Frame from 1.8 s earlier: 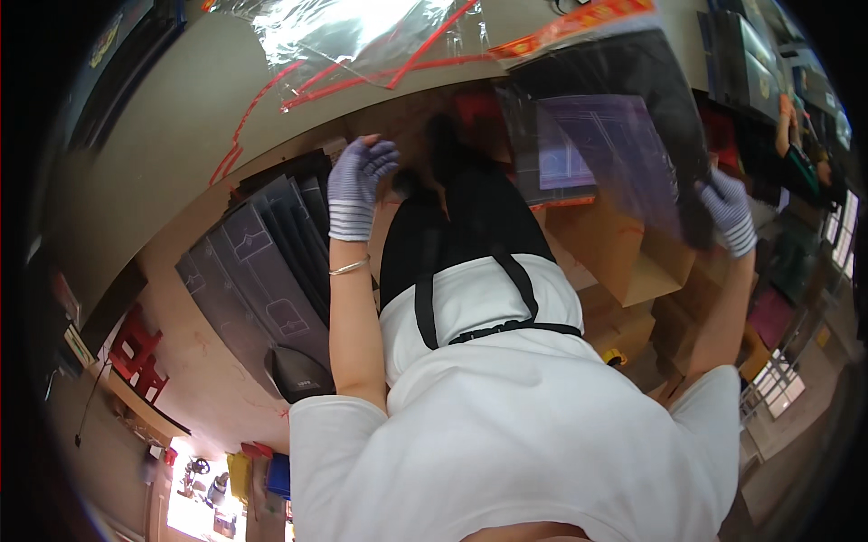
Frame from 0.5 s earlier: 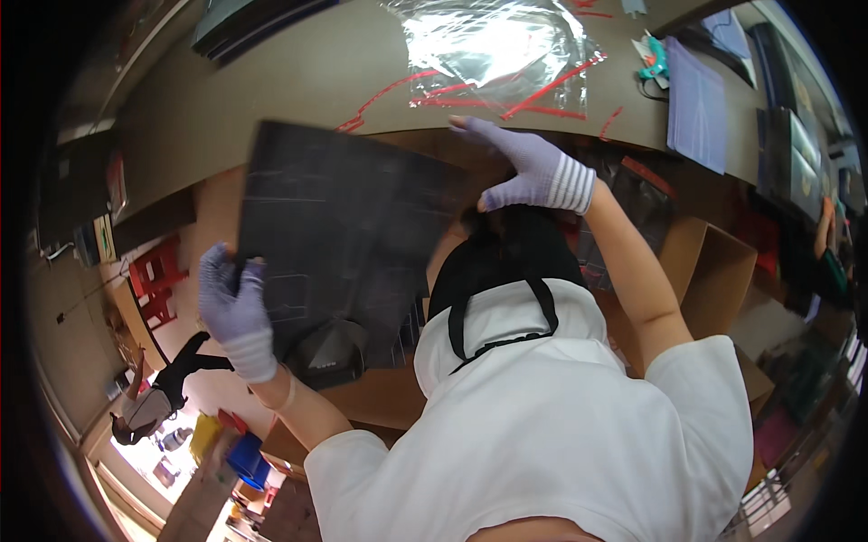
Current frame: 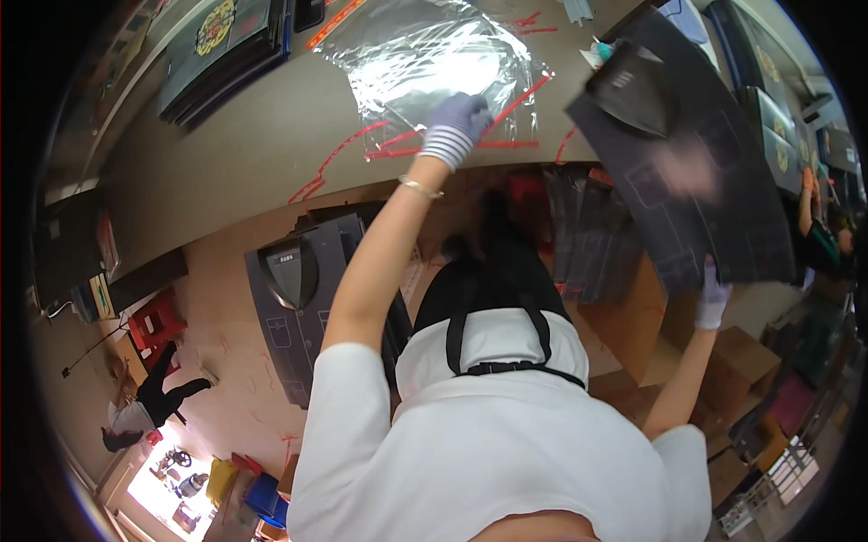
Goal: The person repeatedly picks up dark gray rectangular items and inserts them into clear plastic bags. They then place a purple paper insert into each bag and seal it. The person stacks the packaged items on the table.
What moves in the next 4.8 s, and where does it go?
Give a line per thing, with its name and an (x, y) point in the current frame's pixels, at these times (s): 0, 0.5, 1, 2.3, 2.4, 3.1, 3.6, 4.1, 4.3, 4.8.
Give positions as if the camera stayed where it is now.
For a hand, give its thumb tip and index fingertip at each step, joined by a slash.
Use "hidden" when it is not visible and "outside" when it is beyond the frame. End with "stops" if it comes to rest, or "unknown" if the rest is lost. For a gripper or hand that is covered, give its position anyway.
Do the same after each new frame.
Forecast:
dark gray paper shirt: (689, 165) (646, 178) (596, 160) (549, 177) (548, 178) (500, 166) (500, 166) (474, 148) (467, 147) (479, 148)
clear plastic bag with orange header: (434, 65) (438, 62) (423, 62) (414, 74) (412, 74) (425, 71) (435, 68) (429, 95) (422, 92) (453, 99)
left hand: (491, 118)/(482, 106) (469, 112)/(466, 118) (398, 67)/(395, 67) (408, 161)/(400, 161) (405, 165)/(399, 164) (418, 145)/(420, 150) (412, 145)/(411, 148) (433, 194)/(434, 198) (418, 188)/(418, 187) (432, 191)/(428, 186)
right hand: (710, 260)/(713, 250) (676, 272)/(685, 262) (635, 251)/(643, 236) (617, 233)/(615, 234) (616, 234)/(611, 233) (557, 258)/(557, 266) (533, 83)/(540, 84) (575, 138)/(577, 136) (526, 82)/(527, 76) (545, 105)/(547, 109)

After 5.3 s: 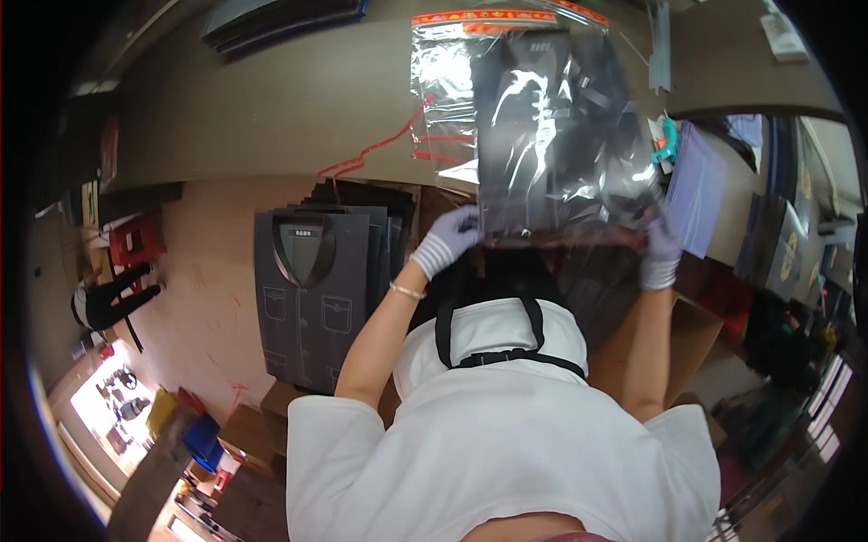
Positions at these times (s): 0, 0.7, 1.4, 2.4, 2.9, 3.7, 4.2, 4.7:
dark gray paper shirt: (556, 142) (571, 100) (571, 100) (509, 156) (501, 152) (491, 131) (621, 308) (591, 282)
clear plastic bag with orange header: (553, 133) (522, 94) (537, 82) (511, 150) (502, 149) (492, 131) (611, 306) (589, 284)
purple paper trousers insert: (696, 187) (697, 191) (603, 228) (502, 137) (500, 133) (491, 123) (568, 227) (604, 288)
left hand: (481, 235)/(486, 222) (489, 212)/(493, 211) (549, 151)/(548, 147) (461, 228)/(470, 232) (457, 229)/(466, 237) (386, 187)/(412, 178) (404, 200)/(421, 196) (299, 254)/(285, 251)
right hand: (645, 219)/(648, 200) (666, 219)/(646, 235) (593, 292)/(586, 295) (479, 242)/(480, 233) (707, 290)/(713, 287) (570, 123)/(573, 126) (687, 300)/(681, 296) (572, 270)/(572, 270)

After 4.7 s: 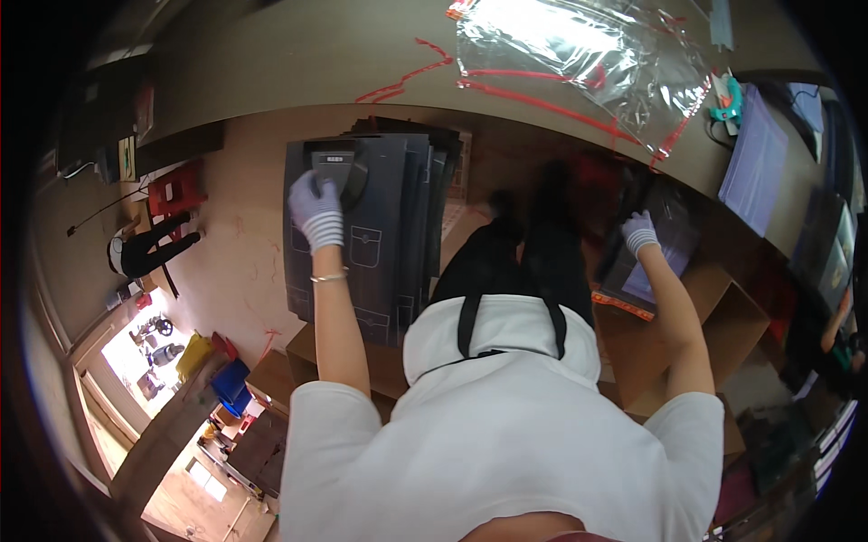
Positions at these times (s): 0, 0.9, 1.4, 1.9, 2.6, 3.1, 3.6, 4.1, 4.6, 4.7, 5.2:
clear plastic bag with orange header: (646, 251) (665, 251) stops
dark gray paper shirt: (342, 237) (292, 76) (763, 180) (776, 246) (664, 194) (693, 268) (639, 229) (649, 214) (644, 215) (644, 215) (639, 209)
clear plastic bag with orange header: (583, 61) (583, 61) (583, 61) (580, 22) (549, 16) (535, 9) (540, 23) (536, 33) (526, 40) (527, 41) (529, 48)
left hand: (333, 177)/(318, 174) (159, 194)/(175, 178) (673, 77)/(662, 66) (633, 103)/(629, 99) (571, 69)/(569, 69) (537, 77)/(531, 73) (540, 122)/(541, 110) (513, 130)/(509, 123) (509, 136)/(506, 124) (511, 141)/(510, 126) (509, 153)/(506, 146)
right hand: (629, 233)/(628, 233) (484, 273)/(474, 210) (733, 381)/(753, 309) (746, 337)/(759, 340) (686, 305)/(691, 297) (739, 359)/(744, 342) (711, 299)/(712, 293) (705, 297)/(708, 283) (697, 297)/(699, 285) stops

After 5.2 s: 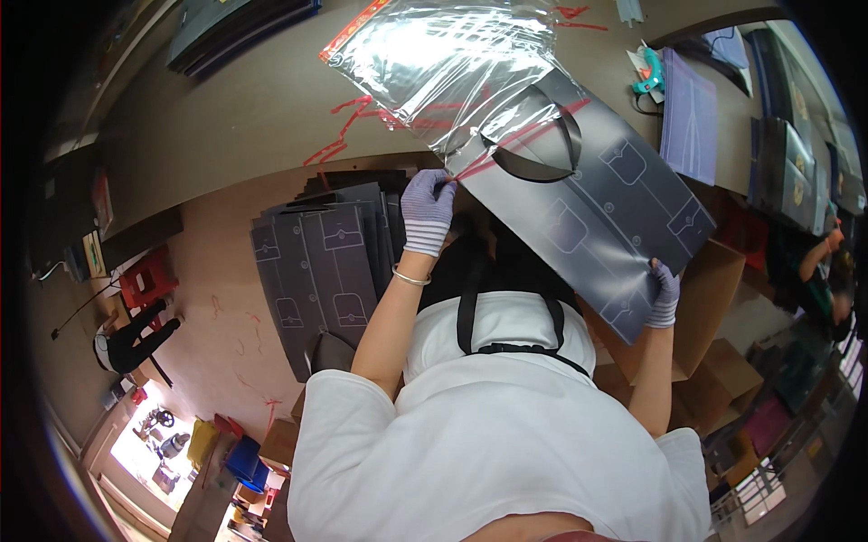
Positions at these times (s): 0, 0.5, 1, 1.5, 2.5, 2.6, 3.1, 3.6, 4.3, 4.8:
dark gray paper shirt: (583, 201) (566, 198) (560, 184) (511, 159) (505, 128) (505, 109) (588, 29) (560, 45) (560, 45) (494, 99)
clear plastic bag with orange header: (448, 79) (437, 68) (450, 72) (458, 61) (500, 119) (502, 103) (585, 30) (517, 58) (512, 44) (491, 98)
purple paper trousers insert: (689, 117) (689, 117) (689, 117) (689, 117) (689, 117) (689, 117) (689, 118) (689, 120) (603, 171) (486, 76)
left hand: (451, 184)/(447, 179) (416, 161)/(413, 157) (453, 174)/(450, 168) (445, 114)/(424, 123) (467, 231)/(467, 227) (460, 205)/(461, 199) (465, 97)/(451, 73) (465, 121)/(463, 110) (546, 114)/(545, 107) (461, 146)/(462, 143)
right hand: (656, 262)/(655, 254) (633, 261)/(630, 256) (616, 255)/(621, 242) (603, 149)/(602, 154) (590, 197)/(586, 193) (594, 167)/(590, 161) (640, 84)/(626, 52) (687, 162)/(669, 181) (603, 234)/(595, 234) (549, 224)/(545, 217)

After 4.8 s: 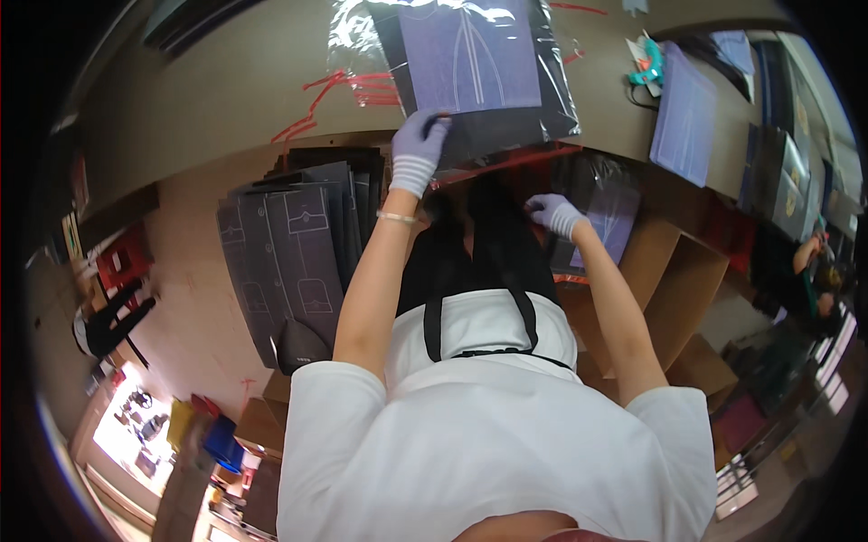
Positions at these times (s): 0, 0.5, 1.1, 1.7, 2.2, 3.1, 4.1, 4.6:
dark gray paper shirt: (475, 75) (467, 79) (460, 92) (461, 90) (462, 91) (541, 106) (589, 225) (593, 218)
clear plastic bag with orange header: (475, 75) (475, 74) (468, 88) (466, 88) (463, 91) (544, 107) (587, 227) (608, 221)
purple paper trousers insert: (471, 51) (467, 58) (463, 67) (462, 71) (458, 68) (513, 76) hidden hidden
dark gray paper shirt: (279, 271) (279, 271) (279, 271) (279, 271) (279, 271) (279, 271) (292, 275) (308, 296)
left hand: (439, 124)/(440, 121) (416, 168)/(428, 172) (406, 172)/(420, 180) (415, 173)/(420, 177) (413, 172)/(433, 178) (386, 129)/(397, 131) (242, 261)/(228, 266) (239, 278)/(227, 269)
right hand: (528, 211)/(524, 203) (437, 185)/(435, 175) (433, 187)/(431, 176) (432, 187)/(436, 178) (611, 244)/(613, 234) (597, 101)/(595, 73) (563, 234)/(563, 210) (390, 227)/(370, 167)

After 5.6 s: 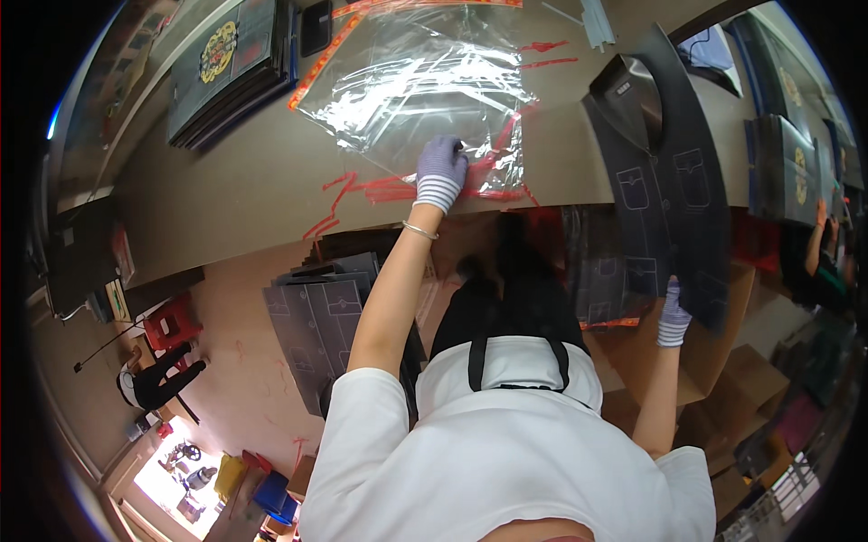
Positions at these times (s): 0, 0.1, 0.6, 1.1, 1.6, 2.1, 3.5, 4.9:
dark gray paper shirt: (662, 183) (659, 187) (642, 221) (550, 196) (565, 275) (550, 233) (492, 214) (484, 134)
clear plastic bag with orange header: (414, 92) (415, 93) (411, 99) (406, 97) (406, 117) (398, 127) (417, 113) (479, 123)
left hand: (466, 155)/(457, 145) (492, 171)/(482, 155) (466, 164)/(460, 159) (392, 116)/(392, 115) (416, 189)/(410, 183) (407, 229)/(396, 221) (414, 197)/(413, 202) (457, 248)/(490, 229)
right hand: (672, 278)/(680, 271) (679, 283)/(686, 275) (669, 329)/(685, 318) (611, 301)/(615, 283) (667, 297)/(667, 286) (632, 267)/(639, 274) (579, 267)/(589, 271) (526, 238)/(519, 232)

